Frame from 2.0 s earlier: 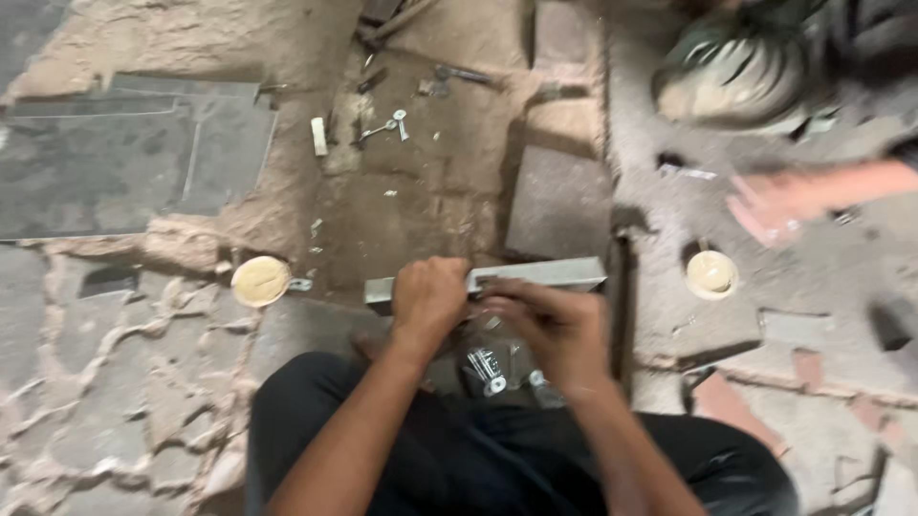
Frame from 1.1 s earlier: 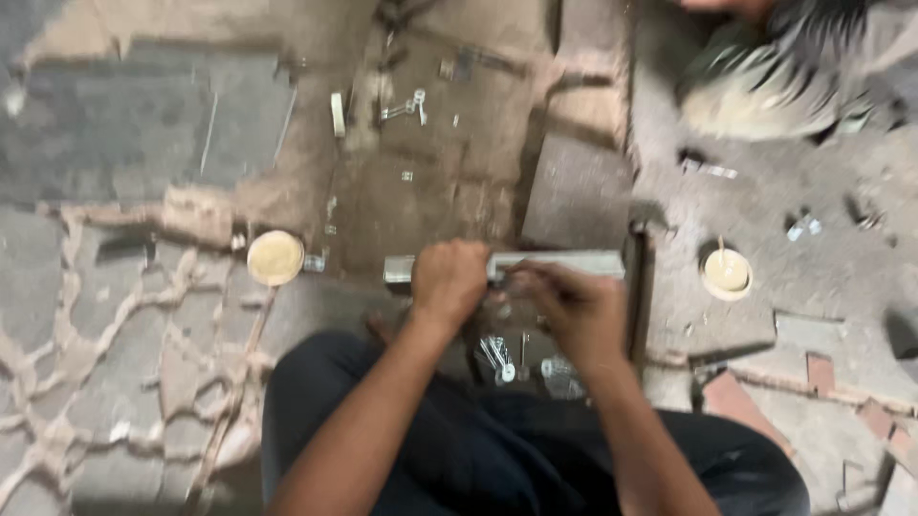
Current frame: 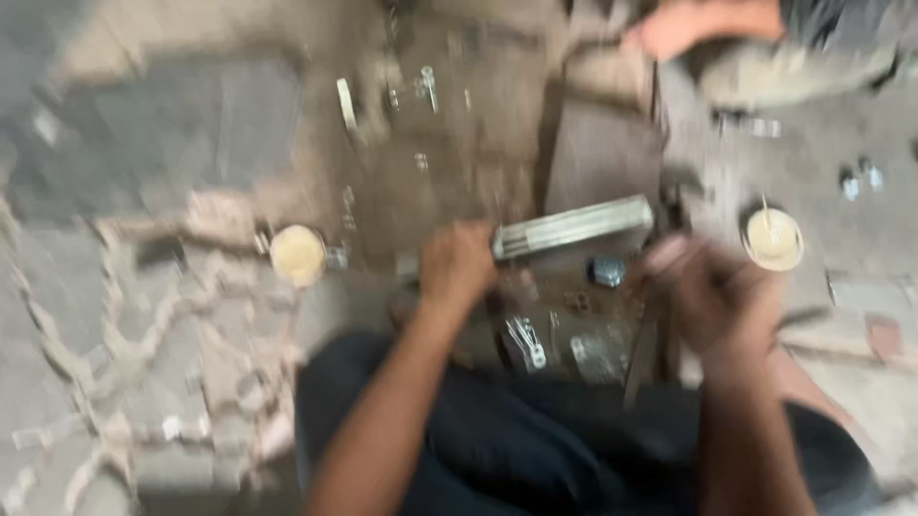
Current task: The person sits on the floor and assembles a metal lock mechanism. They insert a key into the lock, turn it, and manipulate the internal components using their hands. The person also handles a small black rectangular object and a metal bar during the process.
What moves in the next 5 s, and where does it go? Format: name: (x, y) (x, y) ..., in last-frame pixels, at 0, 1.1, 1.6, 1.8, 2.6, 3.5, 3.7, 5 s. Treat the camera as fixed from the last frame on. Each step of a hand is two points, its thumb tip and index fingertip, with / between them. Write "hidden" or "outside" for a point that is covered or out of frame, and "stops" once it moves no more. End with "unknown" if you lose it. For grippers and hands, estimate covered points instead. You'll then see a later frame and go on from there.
long silver metal lock case: (524, 238) (542, 253) (553, 254) (542, 245) (527, 240) (529, 249) (531, 253) (549, 236)
flat dark metal file: hidden (673, 276) (681, 279) (692, 295) (564, 220) (583, 257) (575, 254) (598, 247)
left hand: (523, 279)/(488, 247) (276, 217)/(250, 215) (525, 294)/(518, 202) (538, 286)/(509, 232) (528, 269)/(503, 235) (519, 265)/(497, 243) (525, 262)/(505, 242) (536, 262)/(515, 246)
right hand: (657, 242)/(633, 258) (562, 275)/(571, 236) (564, 275)/(572, 239) (585, 243)/(603, 200) (580, 198)/(567, 192) (557, 237)/(551, 223) (557, 241)/(552, 220) (579, 257)/(577, 238)

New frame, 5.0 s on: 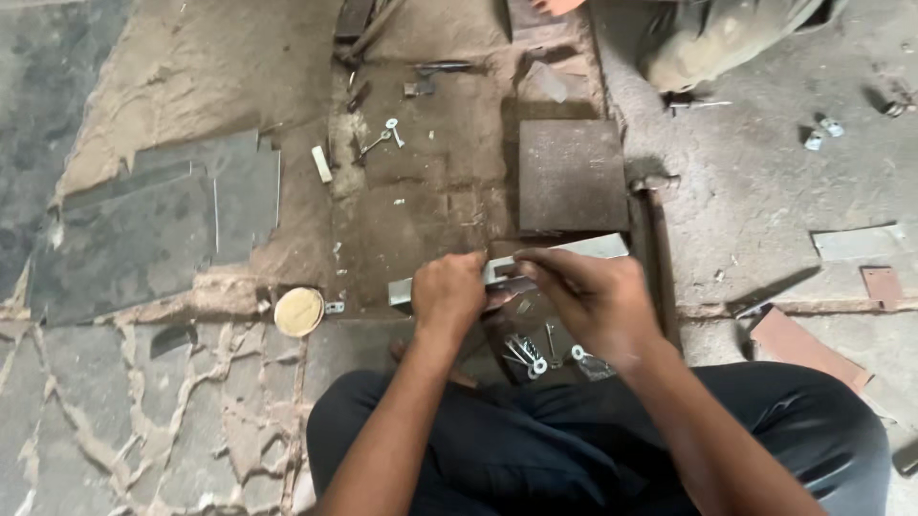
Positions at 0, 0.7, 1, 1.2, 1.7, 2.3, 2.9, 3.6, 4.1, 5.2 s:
long silver metal lock case: (509, 269) (505, 294) (505, 289) (509, 284) (500, 280) (496, 286) (490, 289) (492, 308) (508, 285) (505, 258)
flat dark metal file: (542, 274) (528, 294) (530, 293) (529, 290) (522, 297) (525, 303) (514, 288) (518, 324) (527, 286) (531, 266)
left hand: (502, 296)/(479, 284) (497, 309)/(478, 291) (493, 299)/(478, 290) (497, 301)/(481, 293) (488, 287)/(483, 292) (483, 297)/(477, 293) (486, 308)/(473, 287) (481, 290)/(473, 286) (496, 295)/(476, 284) (496, 290)/(478, 277)
right hand: (526, 286)/(522, 269) (511, 292)/(505, 273) (512, 297)/(509, 279) (505, 297)/(502, 279) (502, 310)/(498, 287) (497, 308)/(497, 289) (491, 297)/(493, 287) (492, 307)/(493, 294) (505, 294)/(504, 283) (512, 281)/(505, 269)

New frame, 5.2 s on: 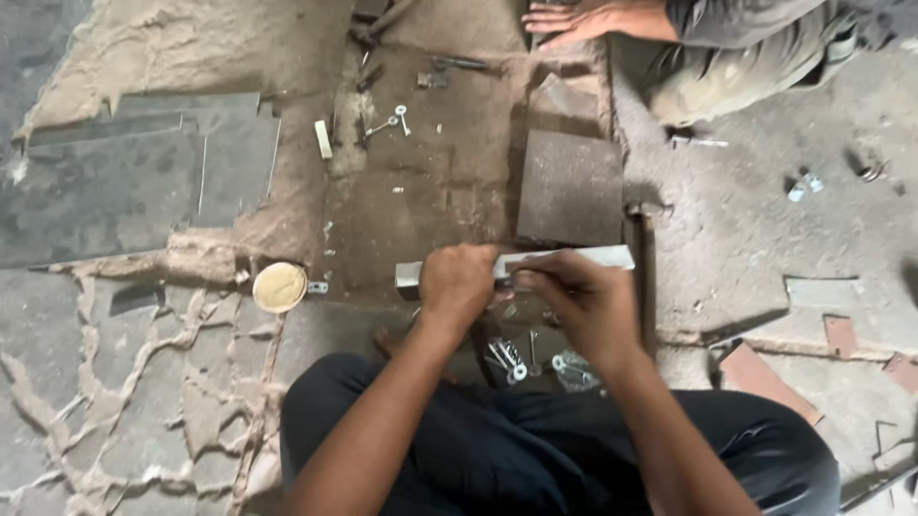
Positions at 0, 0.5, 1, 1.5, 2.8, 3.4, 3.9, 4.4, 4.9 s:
long silver metal lock case: (514, 268) (504, 287) (505, 297) (508, 274) (511, 301) (504, 300) (501, 292) (507, 276) (504, 292)
flat dark metal file: (548, 277) (567, 302) (546, 298) (537, 281) (539, 306) (541, 301) (530, 289) (545, 280) (556, 301)
left hand: (501, 299)/(485, 284) (500, 301)/(479, 282) (498, 302)/(483, 283) (498, 299)/(481, 286) (490, 286)/(484, 285) (485, 288)/(476, 284) (483, 288)/(474, 288) (489, 296)/(481, 291) (498, 306)/(476, 285)

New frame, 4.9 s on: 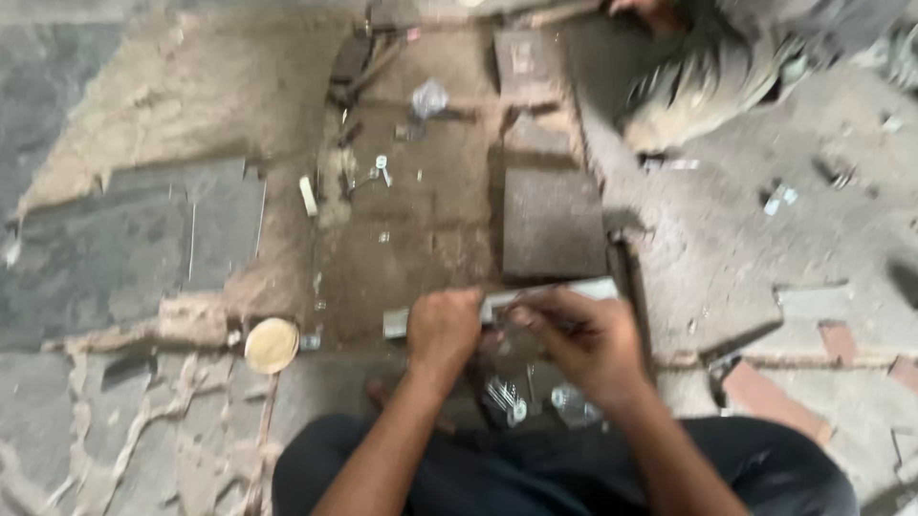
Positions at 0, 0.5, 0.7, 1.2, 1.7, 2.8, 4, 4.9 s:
flat dark metal file: (548, 315) (527, 309) (536, 297) (547, 316) (542, 296) (557, 304) (610, 294) (666, 315)
left hand: (495, 322)/(471, 303) (495, 319)/(474, 303) (489, 316)/(474, 311) (492, 310)/(476, 298) (496, 323)/(475, 302) (494, 329)/(475, 310) (492, 321)/(469, 298) (478, 335)/(446, 278)
right hand: (514, 308)/(513, 296) (507, 308)/(508, 296) (510, 315)/(508, 307) (514, 307)/(510, 297) (526, 304)/(526, 295) (521, 318)/(516, 303) (572, 293)/(571, 284) (568, 320)/(574, 286)

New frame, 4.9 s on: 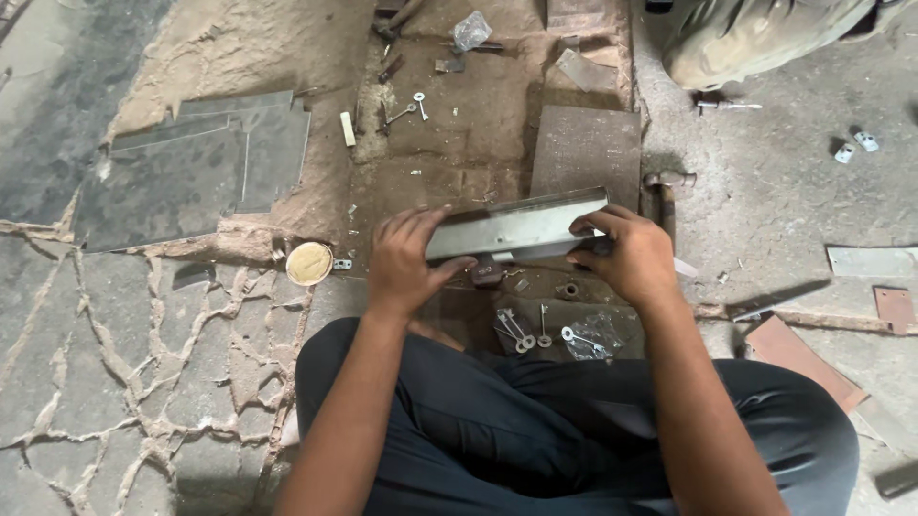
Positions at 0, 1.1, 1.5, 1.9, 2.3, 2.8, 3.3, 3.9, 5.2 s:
long silver metal lock case: (502, 234) (464, 175) (490, 180) (500, 265) (506, 254) (522, 271) (523, 273) (524, 276) (545, 297)
flat dark metal file: (671, 264) (624, 326) stops
small black rectangular lock mechanism: hidden (595, 256) (612, 231) (584, 185) (562, 234) (538, 285) (535, 289) (537, 290) hidden
left hand: (476, 265)/(448, 207) (422, 189)/(422, 180) (473, 226)/(451, 185) (499, 247)/(533, 218) (520, 267)/(554, 254) (506, 259)/(514, 248) (507, 263)/(517, 252) (511, 259)/(516, 251) (517, 293)/(518, 240)
right hand: (569, 260)/(579, 226) (591, 274)/(598, 238) (607, 244)/(625, 214) (598, 209)/(595, 191) (535, 266)/(529, 253) (534, 268)/(514, 257) (537, 270)/(515, 261) (535, 273)/(514, 262) (541, 264)/(552, 280)

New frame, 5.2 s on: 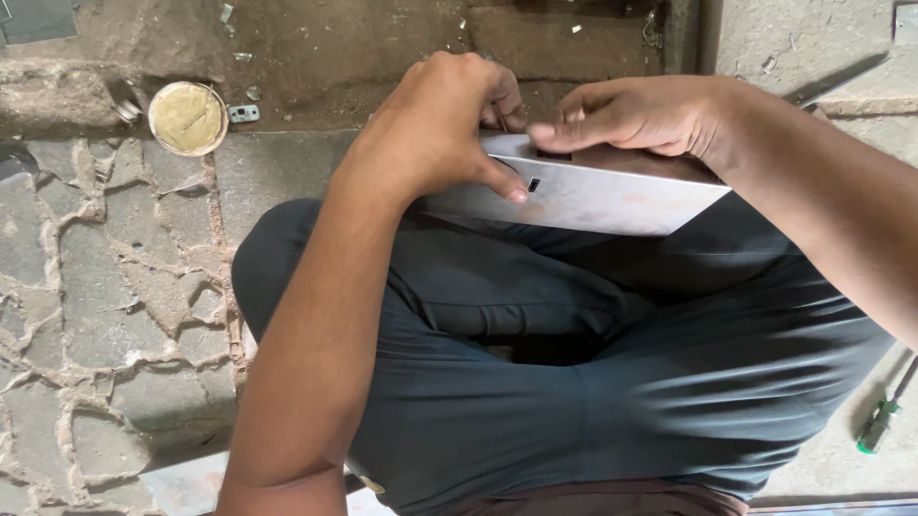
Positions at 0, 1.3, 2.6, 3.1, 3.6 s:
long silver metal lock case: (552, 186) (565, 212) (532, 212) (489, 64) (454, 58)
flat dark metal file: (639, 197) (639, 197) (639, 197) (639, 197) (655, 114)
small black rectangular lock mechanism: hidden (558, 212) outside (594, 51) (594, 51)
left hand: (516, 197)/(506, 106) (492, 243)/(512, 164) (449, 271)/(448, 232) (464, 100)/(441, 22) (459, 122)/(406, 38)
right hand: (543, 137)/(551, 145) (563, 264)/(532, 209) outside (614, 50)/(632, 47) (657, 52)/(659, 34)

